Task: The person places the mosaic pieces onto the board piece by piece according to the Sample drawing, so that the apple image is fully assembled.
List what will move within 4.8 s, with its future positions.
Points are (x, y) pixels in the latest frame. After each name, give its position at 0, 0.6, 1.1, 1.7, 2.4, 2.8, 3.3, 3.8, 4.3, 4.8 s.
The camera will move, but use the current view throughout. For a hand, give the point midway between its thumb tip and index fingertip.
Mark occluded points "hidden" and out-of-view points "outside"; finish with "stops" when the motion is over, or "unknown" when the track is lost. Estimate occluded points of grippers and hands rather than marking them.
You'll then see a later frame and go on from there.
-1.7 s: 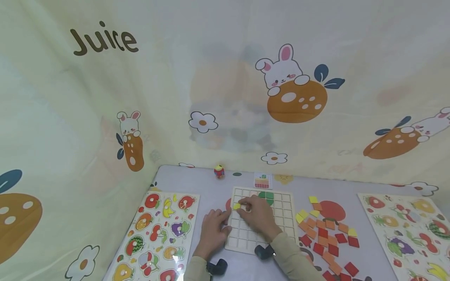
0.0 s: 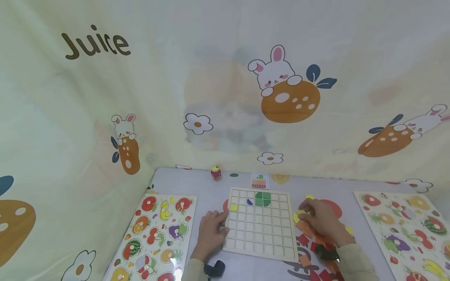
yellow square tile: (301, 212) (307, 211) (299, 200) (262, 202) (242, 208) stops
right hand: (304, 211) (306, 209) (301, 198) (270, 200) (249, 207) (250, 206) (254, 203) (299, 212) (302, 217) (303, 218)

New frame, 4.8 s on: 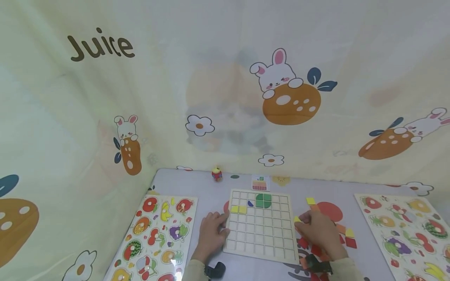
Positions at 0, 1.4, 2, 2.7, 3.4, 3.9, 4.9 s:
yellow square tile: (297, 219) (291, 205) (286, 205) (267, 207) (253, 211) stops
right hand: (303, 220) (297, 202) (289, 200) (272, 204) (258, 208) (258, 208) (288, 201)

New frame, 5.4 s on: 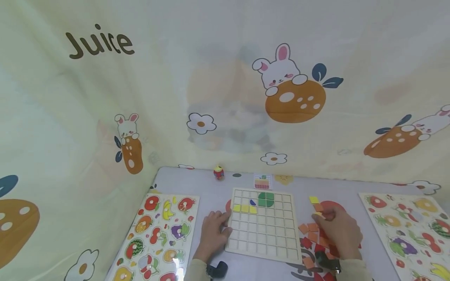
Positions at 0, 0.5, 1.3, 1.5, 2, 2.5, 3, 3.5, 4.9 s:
yellow square tile: (317, 215) (317, 213) (288, 205) (279, 205) (262, 211) stops
yellow square tile: (314, 200) (314, 200) (314, 200) (314, 200) (314, 200) (314, 200) (314, 200) (313, 199) (273, 212)
right hand: (324, 213) (321, 211) (294, 199) (284, 202) (269, 208) (270, 209) (305, 194) (319, 197) (278, 209)

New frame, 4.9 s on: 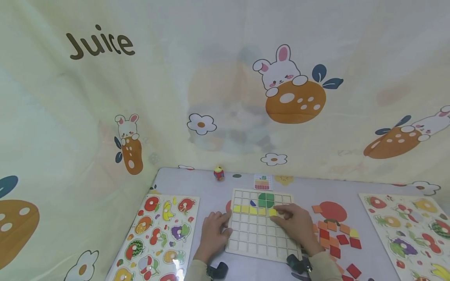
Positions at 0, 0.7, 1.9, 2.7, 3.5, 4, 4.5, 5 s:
yellow square tile: (354, 233) (354, 233) (354, 232) (356, 226) (320, 213) (306, 208) (284, 210) (279, 213)
right hand: (279, 210) (279, 209) (351, 229) (355, 224) (327, 210) (312, 205) (292, 207) (287, 212)

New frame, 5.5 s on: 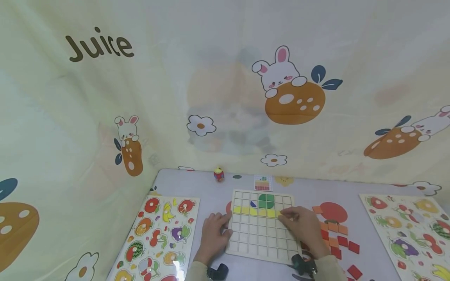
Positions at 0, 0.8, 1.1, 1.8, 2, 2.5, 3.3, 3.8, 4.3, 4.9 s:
orange square tile: (316, 210) (318, 211) (317, 211) (297, 210) (291, 212) (281, 222) stops
orange square tile: (324, 226) (324, 226) (324, 226) (324, 226) (324, 226) (324, 226) (323, 226) (323, 226) (324, 222) (309, 215)
right hand: (287, 211) (323, 209) (322, 205) (301, 204) (294, 207) (285, 219) (288, 217) (323, 220) (324, 216) (312, 211)

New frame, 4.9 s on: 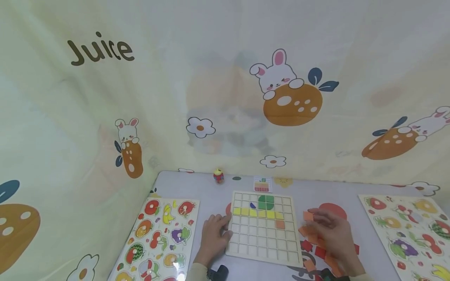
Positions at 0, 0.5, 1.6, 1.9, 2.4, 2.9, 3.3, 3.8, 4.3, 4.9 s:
orange square tile: (308, 216) (283, 233) stops
orange square tile: hidden hidden (312, 229) (313, 230) (313, 224) (295, 214) (279, 216) (273, 223) stops
right hand: (311, 212) (287, 228) (312, 221) (315, 227) (315, 214) (300, 209) (284, 213) (277, 219) (278, 218) (303, 215)

